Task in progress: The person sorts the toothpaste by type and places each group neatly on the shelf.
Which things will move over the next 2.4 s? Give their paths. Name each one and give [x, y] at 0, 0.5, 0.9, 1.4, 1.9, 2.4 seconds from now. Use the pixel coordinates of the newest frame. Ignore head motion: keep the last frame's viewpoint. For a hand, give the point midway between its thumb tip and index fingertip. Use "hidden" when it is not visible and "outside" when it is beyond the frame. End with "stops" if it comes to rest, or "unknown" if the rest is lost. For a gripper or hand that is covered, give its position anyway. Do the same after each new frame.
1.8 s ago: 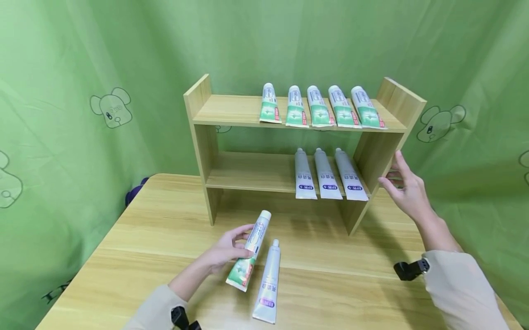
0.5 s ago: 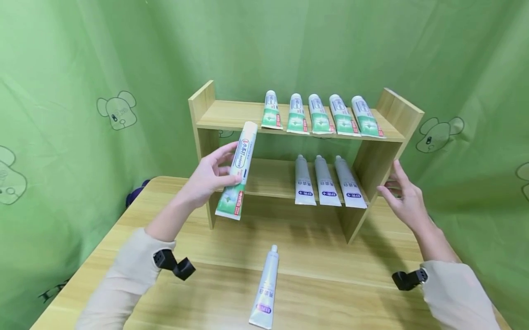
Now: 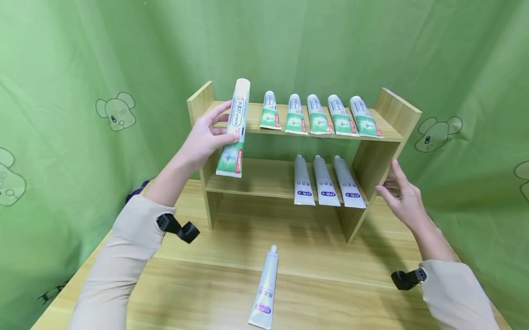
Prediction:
green and white toothpaste tube: [235, 128] [238, 107] [237, 107] [244, 112] stops
left hand: [250, 121] [252, 100] [254, 99] [259, 104] stops

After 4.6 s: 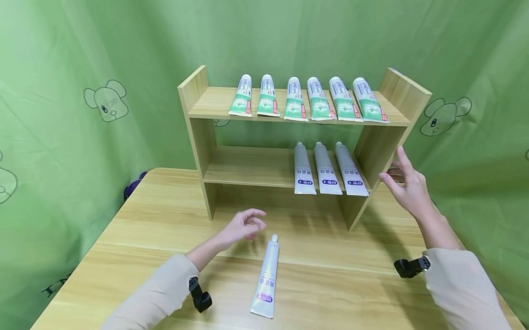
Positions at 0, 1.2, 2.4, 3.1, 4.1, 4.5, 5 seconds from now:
silver and purple toothpaste tube: [268, 277] [268, 277] [268, 277] [259, 260] [264, 205] [268, 198] [273, 177]
left hand: [277, 221] [282, 256] [283, 266] [277, 249] [280, 196] [284, 189] [287, 168]

